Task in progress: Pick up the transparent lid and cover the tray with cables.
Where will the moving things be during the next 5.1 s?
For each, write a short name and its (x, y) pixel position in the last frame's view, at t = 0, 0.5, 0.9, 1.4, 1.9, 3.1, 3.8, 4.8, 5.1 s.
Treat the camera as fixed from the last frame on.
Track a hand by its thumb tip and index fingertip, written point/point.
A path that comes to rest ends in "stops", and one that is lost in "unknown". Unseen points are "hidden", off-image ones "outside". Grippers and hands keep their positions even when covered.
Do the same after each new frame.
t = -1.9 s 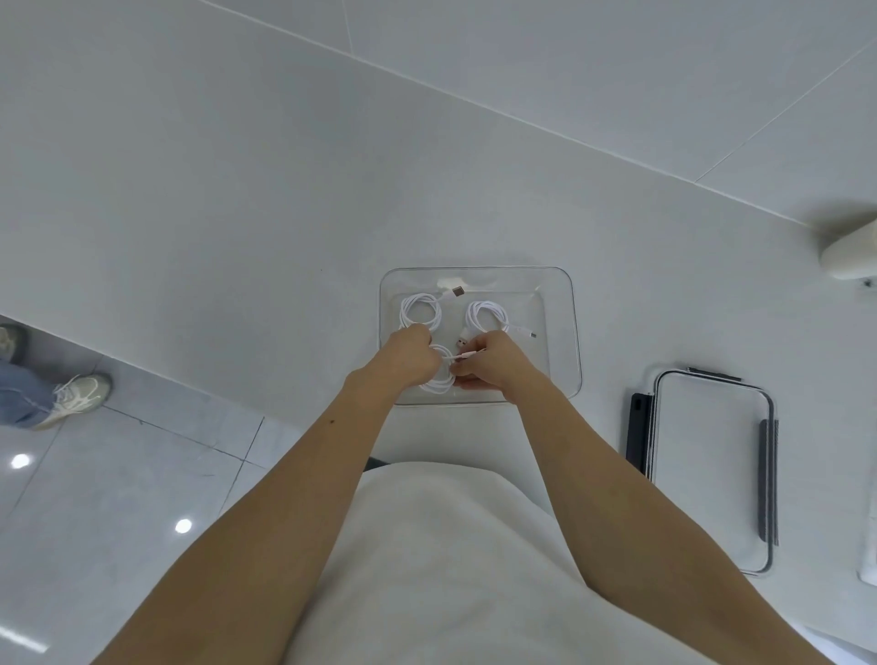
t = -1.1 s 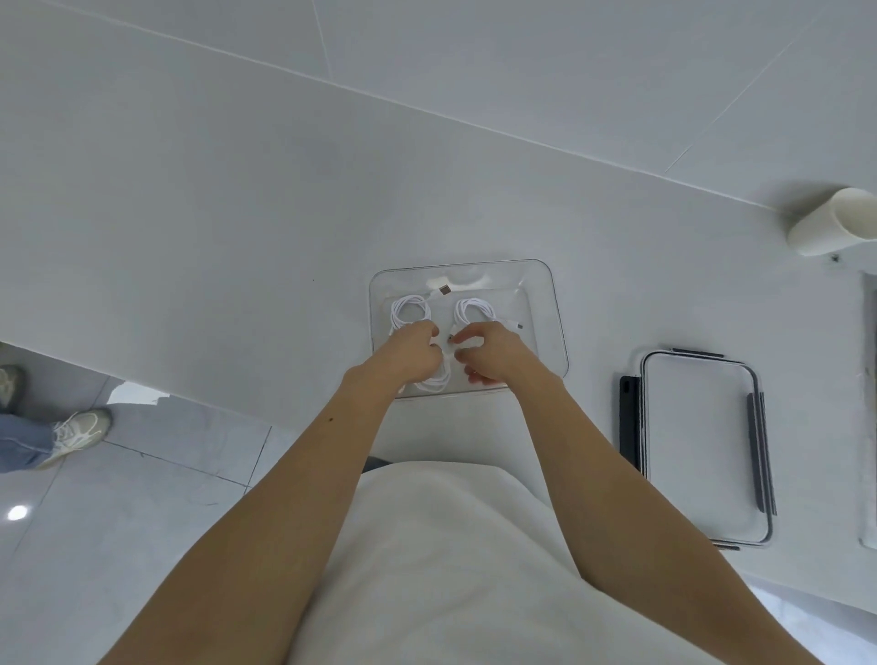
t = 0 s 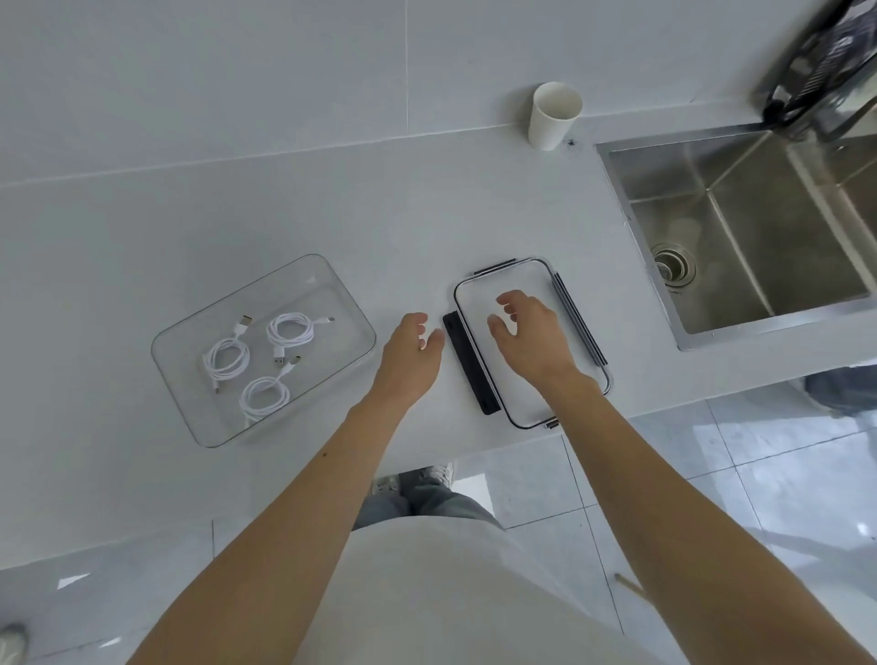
transparent lid with black clips: (529, 343) (529, 343) (531, 342) (529, 340) (521, 341) (462, 258) (239, 363) (172, 419) (231, 400)
left hand: (437, 326)/(428, 314) (467, 362)/(447, 348) (487, 344)/(453, 334) (488, 343)/(450, 338) (487, 347)/(468, 346) (384, 240)/(404, 251) (44, 380)/(169, 333) (63, 477)/(68, 447) (102, 458)/(110, 424)
right hand: (496, 318)/(501, 303) (537, 345)/(556, 317) (566, 334)/(582, 308) (564, 329)/(569, 318) (564, 328)/(560, 316) (541, 251)/(536, 216) (373, 335)/(348, 306) (325, 337)/(304, 316) (346, 293)/(354, 242)

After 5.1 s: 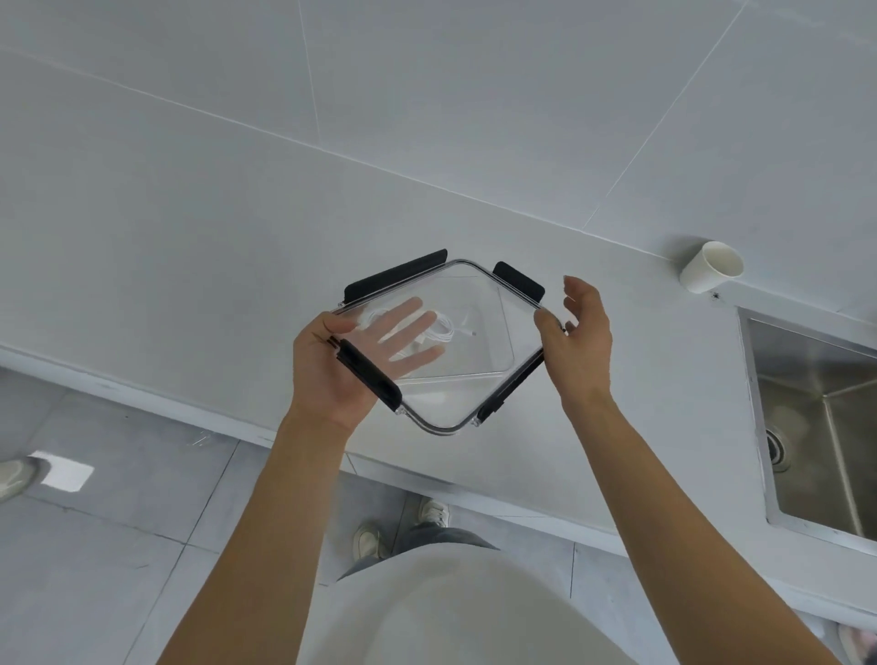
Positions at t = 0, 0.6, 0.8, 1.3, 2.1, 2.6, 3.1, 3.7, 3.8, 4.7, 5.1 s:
transparent lid with black clips: (441, 343) (477, 333) (473, 334) (443, 325) (424, 334) (423, 330) (423, 332) (425, 327) stops
left hand: (374, 331)/(371, 314) (406, 287)/(433, 290) (405, 294)/(410, 297) (374, 295)/(371, 285) (361, 299)/(354, 291) (362, 295)/(353, 291) (362, 299)/(348, 290) (363, 292)/(352, 286) (364, 291)/(350, 285) (365, 294)/(356, 284) (397, 315)/(358, 279)
right hand: (544, 312)/(564, 280) (558, 317)/(555, 296) (557, 325)/(553, 301) (528, 327)/(531, 307) (510, 341)/(512, 319) (508, 338)/(512, 319) (506, 336)/(510, 320) (521, 327)/(513, 316) (524, 326)/(516, 315) (516, 328)/(511, 325) (507, 321)/(520, 298)

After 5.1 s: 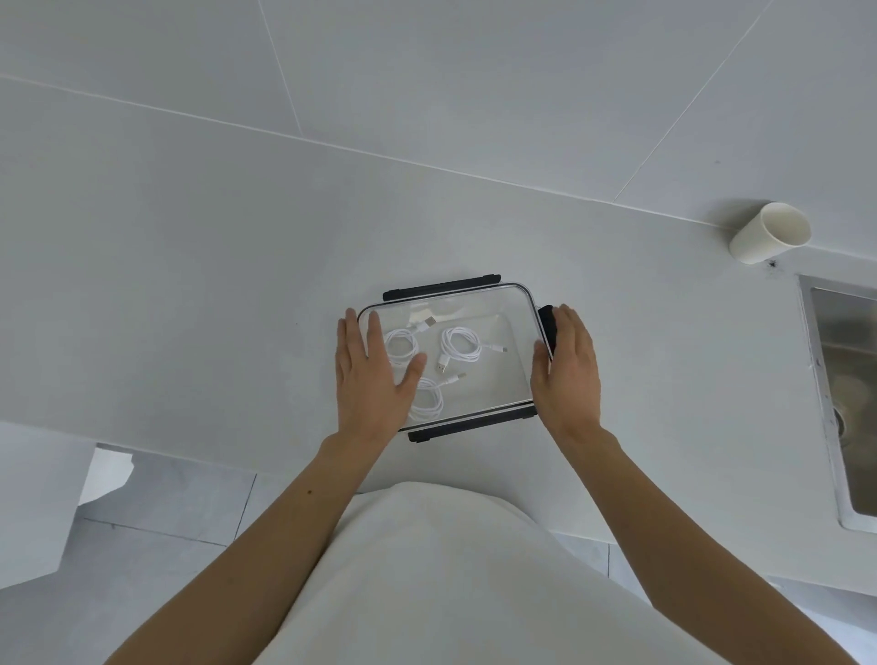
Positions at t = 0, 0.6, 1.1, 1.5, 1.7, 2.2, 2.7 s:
left hand: (417, 353)/(367, 313) (429, 364)/(376, 322) (429, 363)/(383, 320) (440, 369)/(404, 303) (445, 375)/(410, 285) (445, 379)/(420, 285) (445, 377)/(421, 285)
right hand: (543, 344)/(556, 314) (515, 344)/(544, 312) (515, 345)/(547, 312) (492, 415)/(525, 326) (494, 428)/(525, 328) (496, 418)/(523, 339) (496, 412)/(525, 349)

